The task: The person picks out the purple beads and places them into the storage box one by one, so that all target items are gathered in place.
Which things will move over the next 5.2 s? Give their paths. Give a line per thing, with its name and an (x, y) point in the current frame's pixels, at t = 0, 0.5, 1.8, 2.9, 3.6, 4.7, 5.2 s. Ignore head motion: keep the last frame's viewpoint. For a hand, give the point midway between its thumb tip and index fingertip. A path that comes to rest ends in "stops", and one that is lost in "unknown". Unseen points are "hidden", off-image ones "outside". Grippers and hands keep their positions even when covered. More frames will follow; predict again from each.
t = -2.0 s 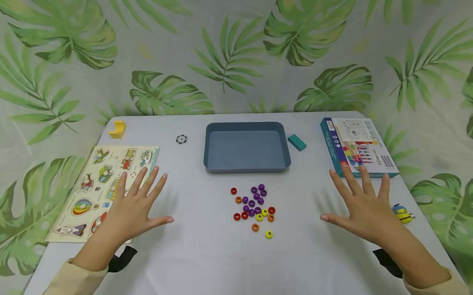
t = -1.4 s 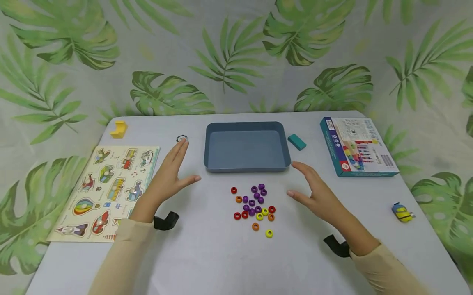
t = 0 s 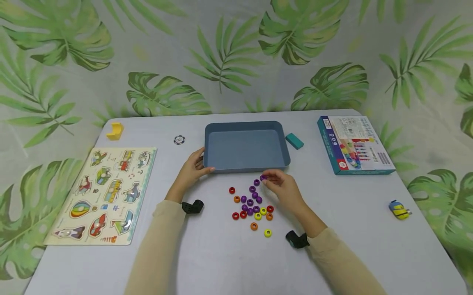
purple bead: (262, 177) (255, 150) (255, 156) stops
purple bead: (256, 183) (256, 183) (256, 181) (264, 150) stops
purple bead: (252, 189) (252, 189) (252, 189) (252, 189) (252, 189) (252, 188) (258, 157)
right hand: (265, 177) (258, 148) (257, 176) (267, 150) (265, 148) (254, 187) (261, 158)

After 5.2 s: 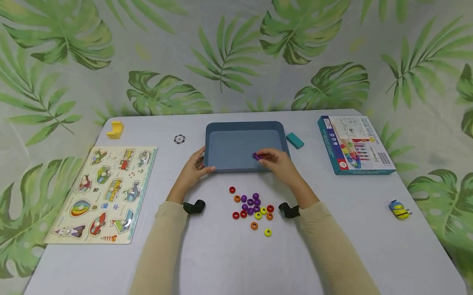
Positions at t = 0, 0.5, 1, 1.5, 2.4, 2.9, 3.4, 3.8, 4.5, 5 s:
purple bead: (256, 196) (256, 196) (256, 196) (256, 196) (262, 155) stops
purple bead: (257, 202) (257, 202) (257, 202) (257, 202) (257, 202) (257, 202) (257, 202) (257, 202) (258, 180) (265, 151)
right hand: (261, 158) (264, 154) (262, 154) (257, 189) (265, 155) (264, 150) (262, 155) (259, 187) (261, 179) (266, 149)

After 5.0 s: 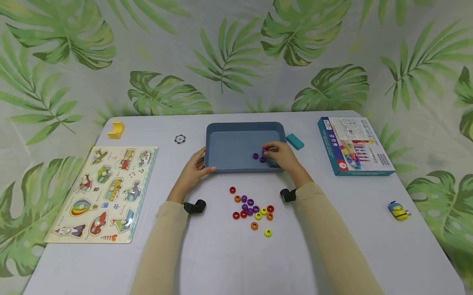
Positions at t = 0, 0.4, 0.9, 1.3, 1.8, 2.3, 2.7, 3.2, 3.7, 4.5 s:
purple bead: (265, 152) (267, 153) (269, 160) (272, 167) stops
purple bead: (251, 202) (251, 202) (251, 202) (251, 202) (250, 199) (261, 153) (263, 152) (265, 154) stops
purple bead: (244, 198) (244, 198) (244, 198) (244, 198) (244, 198) (244, 198) (244, 198) (244, 198) (244, 198) (252, 172)
right hand: (266, 150) (265, 151) (260, 164) (253, 193) (252, 197) (264, 152) (264, 150) (261, 153) (249, 190) (254, 172)

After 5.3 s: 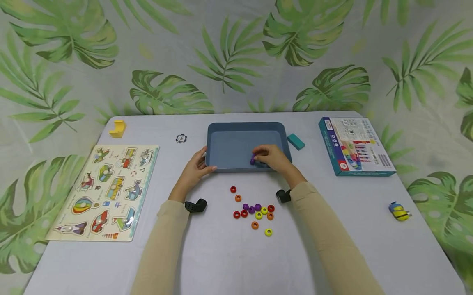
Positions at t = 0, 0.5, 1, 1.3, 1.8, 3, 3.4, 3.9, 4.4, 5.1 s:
purple bead: (258, 207) (258, 207) (258, 207) (257, 205) (264, 158) hidden (260, 163) stops
purple bead: (251, 210) (251, 210) (251, 210) (251, 210) (251, 210) (251, 210) (251, 210) (254, 209) (257, 170) (255, 156)
right hand: (257, 155) (260, 176) (259, 204) (259, 203) (266, 160) (262, 169) (256, 201) (255, 208) (258, 171) (256, 155)

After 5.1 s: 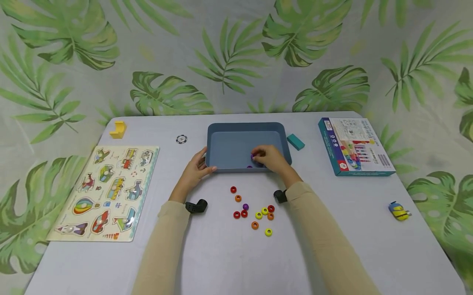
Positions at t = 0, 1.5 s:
right hand: (255, 156) (249, 201)

